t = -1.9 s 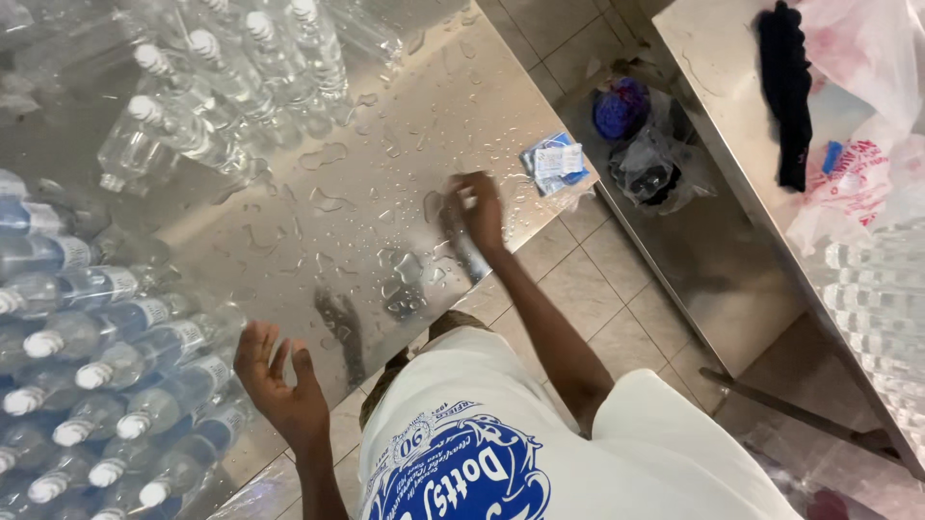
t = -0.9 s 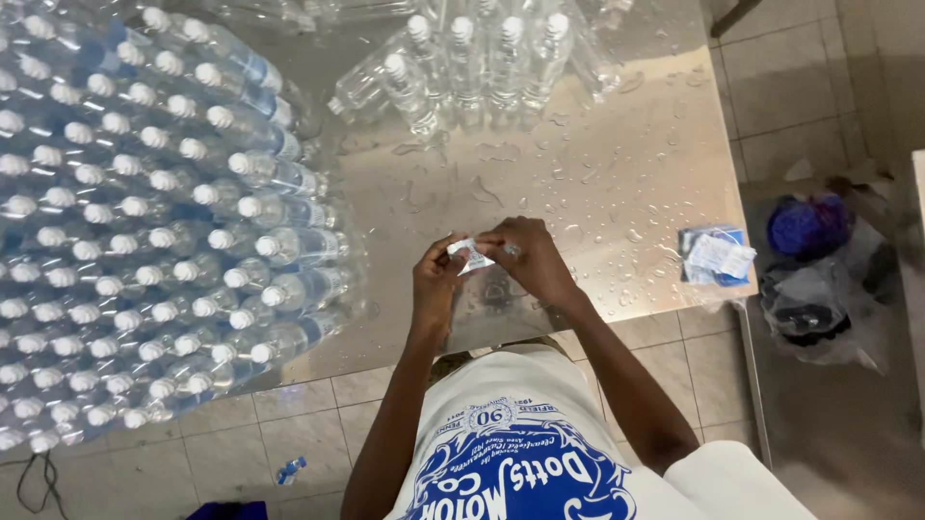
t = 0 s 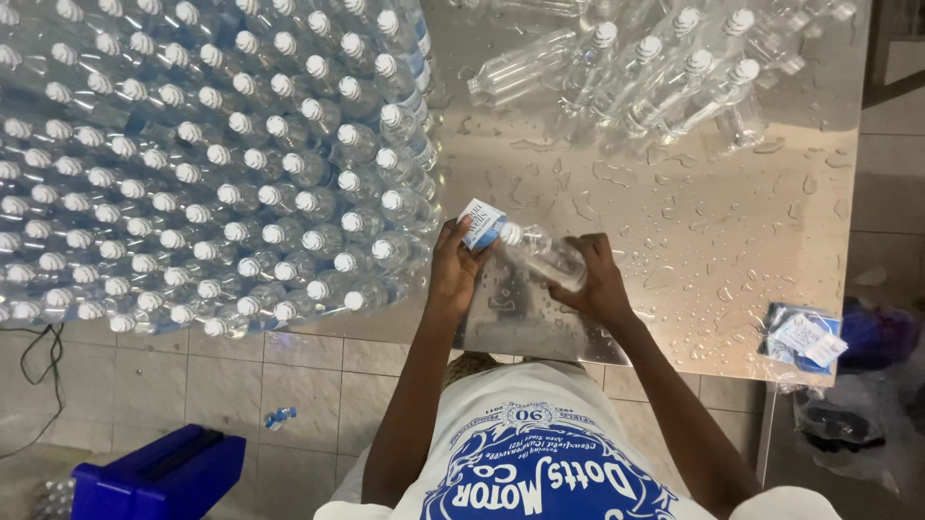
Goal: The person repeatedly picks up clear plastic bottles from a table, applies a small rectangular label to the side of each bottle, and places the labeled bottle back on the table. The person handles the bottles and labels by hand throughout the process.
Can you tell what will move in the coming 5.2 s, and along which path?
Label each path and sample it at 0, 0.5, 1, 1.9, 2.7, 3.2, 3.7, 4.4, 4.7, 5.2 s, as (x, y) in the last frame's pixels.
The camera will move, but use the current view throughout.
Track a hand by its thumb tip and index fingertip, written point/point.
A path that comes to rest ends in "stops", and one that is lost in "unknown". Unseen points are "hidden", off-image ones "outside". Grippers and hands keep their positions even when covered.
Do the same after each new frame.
clear plastic bottle with white cap: (548, 256) (536, 267) (508, 258) (505, 257) (499, 257) (491, 264) (425, 289) (411, 284) stops
blue and white label sleeve: (481, 224) (508, 232) (517, 275) (520, 305) (508, 300) (498, 296) (466, 290) (431, 284) (419, 282) (419, 282)
blue and white label sleeve: hidden hidden hidden hidden hidden hidden hidden (820, 335) (813, 338) (660, 284)
left hand: (465, 217)/(464, 224) (514, 244)/(482, 218) (512, 242)/(507, 211) (501, 225)/(491, 223) (499, 231)/(490, 222) (493, 251)/(479, 227) (436, 308)/(399, 276) (479, 311)/(477, 297) (575, 308)/(583, 292) (653, 291)/(648, 248)
right hand: (548, 287)/(565, 239) (532, 298)/(558, 259) (510, 305)/(549, 240) (493, 322)/(526, 254) (486, 331)/(499, 273) (472, 328)/(497, 249) (429, 313)/(418, 266) (784, 320)/(789, 316) (814, 346)/(818, 346) (672, 290)/(676, 282)

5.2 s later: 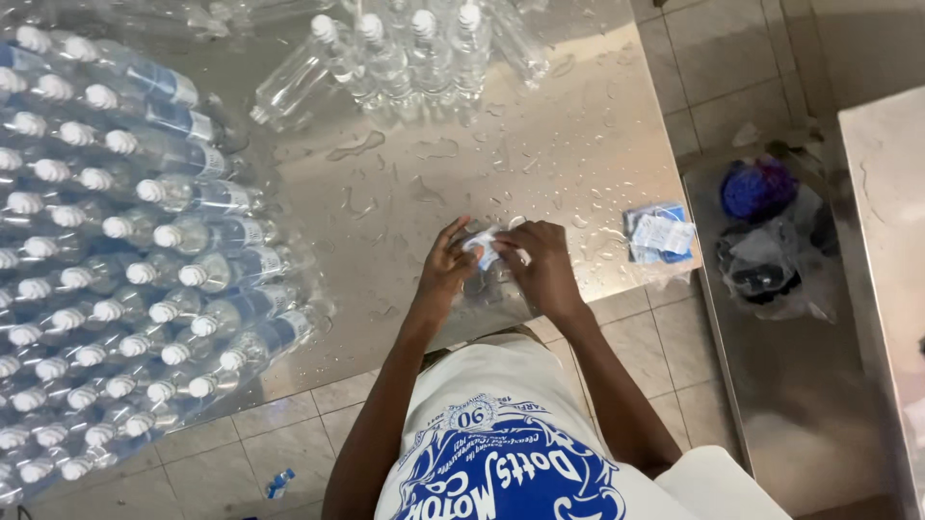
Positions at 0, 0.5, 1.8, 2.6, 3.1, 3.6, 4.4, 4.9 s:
clear plastic bottle with white cap: (470, 58) (477, 56) (419, 271) (347, 283) (338, 298) (345, 304) (260, 343) (260, 343)
blue and white label sleeve: (483, 248) (371, 267) (389, 245) (372, 306) (377, 323) (380, 307) (281, 333) (281, 333)
left hand: (478, 259)/(465, 217) (361, 250)/(353, 249) (366, 245)/(363, 230) (359, 287)/(333, 252) (322, 297)/(308, 269) (349, 326)/(303, 293) (357, 338)/(320, 314) (476, 278)/(468, 248)
right hand: (494, 251)/(493, 242) (449, 81)/(496, 40) (429, 310)/(431, 256) (320, 350)/(354, 263) (335, 366)/(360, 289) (346, 341)/(337, 280) (391, 264)/(387, 242) (666, 240)/(672, 242)

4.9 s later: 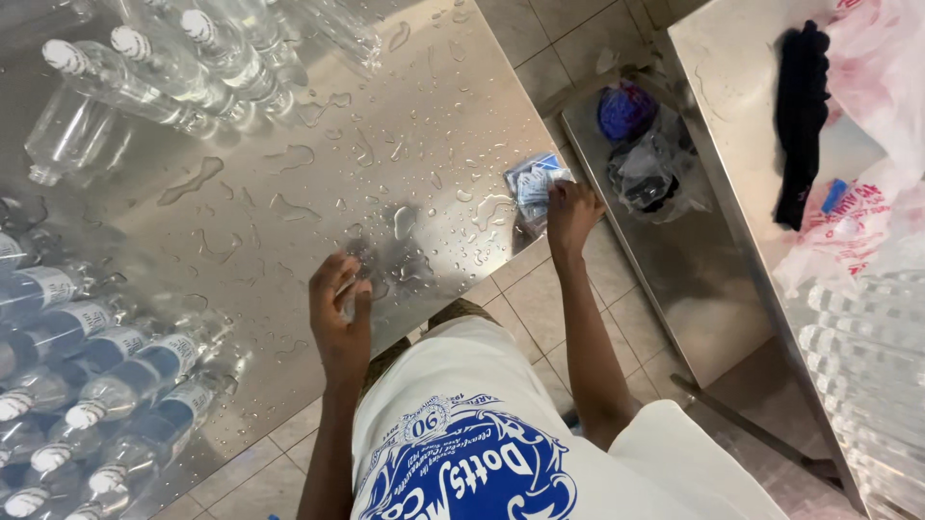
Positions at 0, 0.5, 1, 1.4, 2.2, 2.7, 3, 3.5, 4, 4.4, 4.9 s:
clear plastic bottle with white cap: (243, 69) (243, 69) (243, 69) (302, 276) (272, 328) (229, 356) (200, 352) (193, 367) (188, 370) (75, 329) (98, 366)
blue and white label sleeve: (543, 186) (337, 232) (226, 301) (195, 294) (207, 342) (253, 361) (239, 356) (251, 371) (251, 377) (192, 361) (121, 342)
left hand: (362, 286)/(342, 257) (341, 243)/(336, 229) (215, 301)/(206, 298) (171, 296)/(186, 302) (212, 341)/(183, 320) (206, 341)/(172, 314) (214, 336)/(173, 313) (185, 344)/(152, 317) (203, 349)/(162, 327) (106, 438)/(52, 419) (273, 353)/(242, 334)
right hand: (549, 186)/(554, 187) (355, 237)/(347, 219) (239, 100)/(253, 46) (344, 302)/(313, 250) (308, 356)/(284, 300) (272, 397)/(253, 299) (227, 407)/(204, 303) (230, 411)/(224, 306) (229, 376)/(192, 303) (108, 346)/(56, 294) (265, 237)/(253, 224)

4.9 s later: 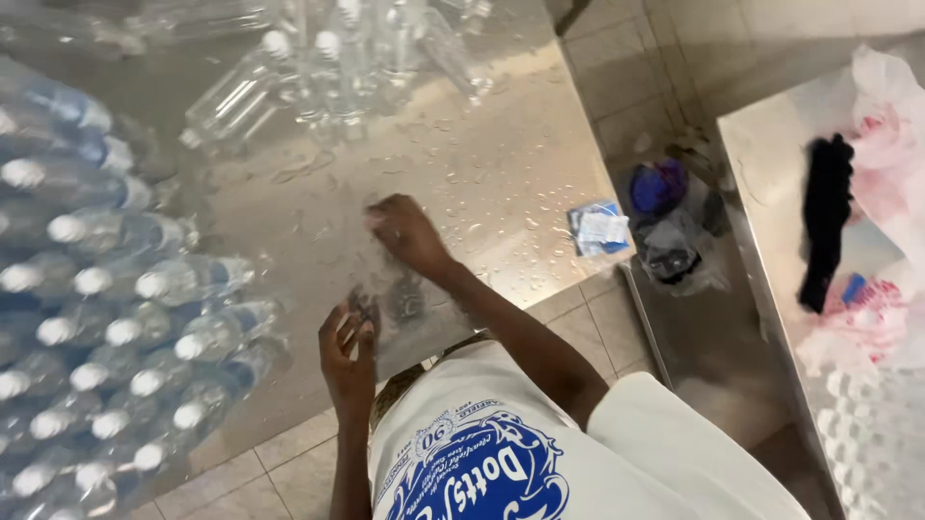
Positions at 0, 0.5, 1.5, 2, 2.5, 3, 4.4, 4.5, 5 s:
clear plastic bottle with white cap: hidden hidden (400, 44) (406, 251) (397, 282) (374, 297) (335, 302) (337, 301) (320, 291)
blue and white label sleeve: hidden (599, 239) (358, 282) (335, 257) (336, 264) (334, 269) (378, 326) (380, 325) (355, 314)
left hand: (366, 328)/(338, 307) (492, 272)/(485, 248) (344, 279)/(342, 274) (307, 259)/(317, 269) (300, 269)/(314, 267) (324, 301)/(288, 278) (322, 292)/(290, 272) (326, 293)/(293, 272) (336, 295)/(280, 269)
right hand: (371, 226)/(365, 213) (601, 237)/(610, 236) (372, 55)/(404, 19) (428, 278)/(405, 225) (427, 310)/(408, 257) (393, 331)/(385, 267) (344, 372)/(350, 277) (345, 371)/(350, 278) (318, 323)/(303, 254)

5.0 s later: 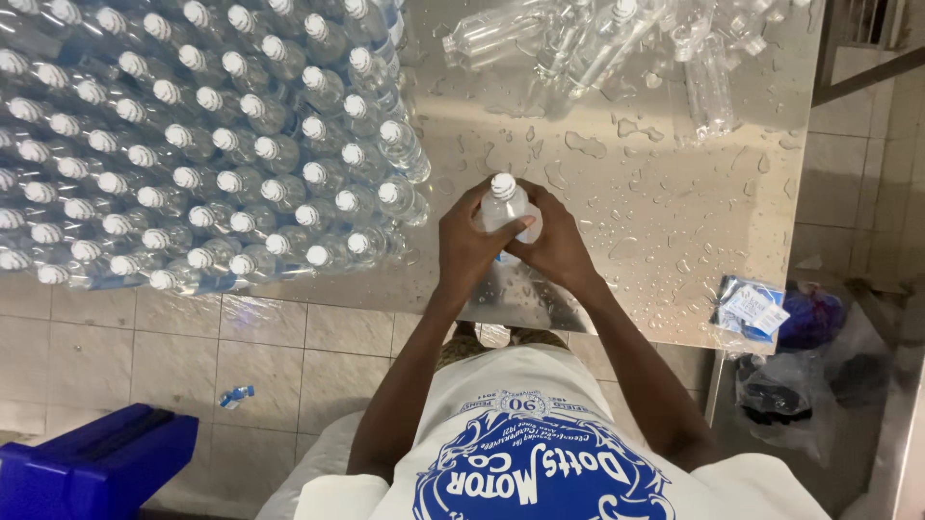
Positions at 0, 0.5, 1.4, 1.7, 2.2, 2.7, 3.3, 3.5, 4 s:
clear plastic bottle with white cap: (507, 214) (414, 109) stops
clear plastic bottle with white cap: (590, 58) (590, 58) (590, 58) (590, 58) (590, 58) (548, 188) (530, 224) (516, 217) (513, 216)
blue and white label sleeve: (507, 253) (476, 205) (425, 129) (425, 129) (425, 129) (425, 129) (425, 129) (425, 129) hidden
blue and white label sleeve: hidden hidden (762, 317) (706, 272) (518, 203) (481, 187) (516, 204) (525, 232) (517, 235)
left hand: (535, 220)/(496, 178) (464, 254)/(441, 228) (644, 299)/(648, 272) (650, 280)/(642, 243) (517, 199)/(502, 188) (466, 184)/(463, 189) (511, 210)/(487, 192) (521, 244)/(508, 218) (530, 206)/(511, 190)
right hand: (495, 237)/(515, 177) (408, 132)/(410, 76) (750, 315)/(760, 320) (705, 281)/(714, 279) (572, 73)/(622, 49) (547, 215)/(569, 168) (527, 257)/(556, 207) (517, 257)/(554, 194) (501, 251)/(515, 194)

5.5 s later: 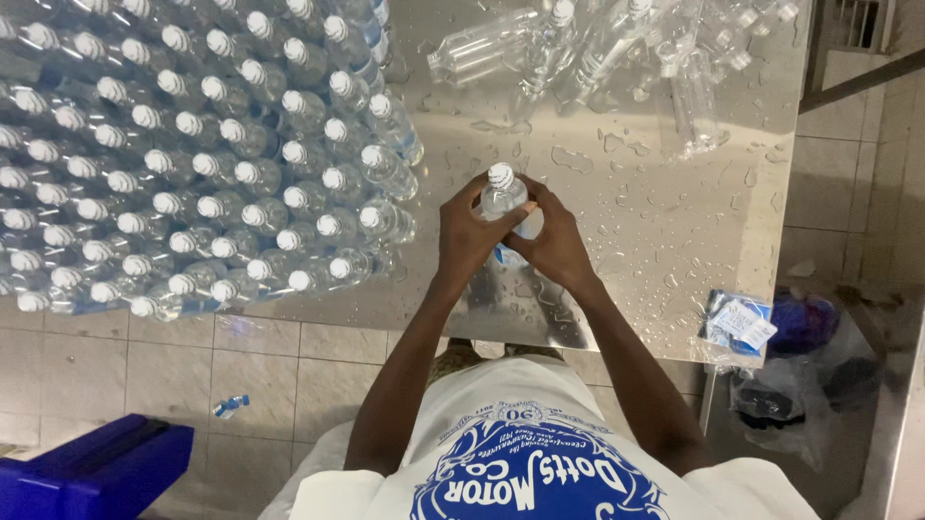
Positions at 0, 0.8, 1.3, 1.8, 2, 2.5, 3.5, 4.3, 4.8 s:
clear plastic bottle with white cap: (543, 59) (543, 59) (543, 59) (543, 59) (543, 59) (541, 67) (527, 237) (532, 231) (533, 239)
blue and white label sleeve: hidden hidden (748, 337) (635, 272) (552, 236) (460, 221) (521, 231) (537, 264) (539, 279)
left hand: (534, 208)/(500, 168) (483, 263)/(474, 239) (598, 290)/(597, 266) (629, 279)/(616, 241) (558, 228)/(550, 206) (446, 205)/(449, 212) (526, 241)/(494, 215) (552, 223)/(533, 188) (554, 226)/(535, 189)
right hand: (497, 233)/(516, 176) (475, 113)/(481, 91) (736, 334)/(755, 339) (645, 280)/(653, 275) (586, 219)/(587, 208) (520, 102)/(556, 69) (523, 280)/(563, 224) (498, 285)/(548, 207) (502, 291)/(566, 216)

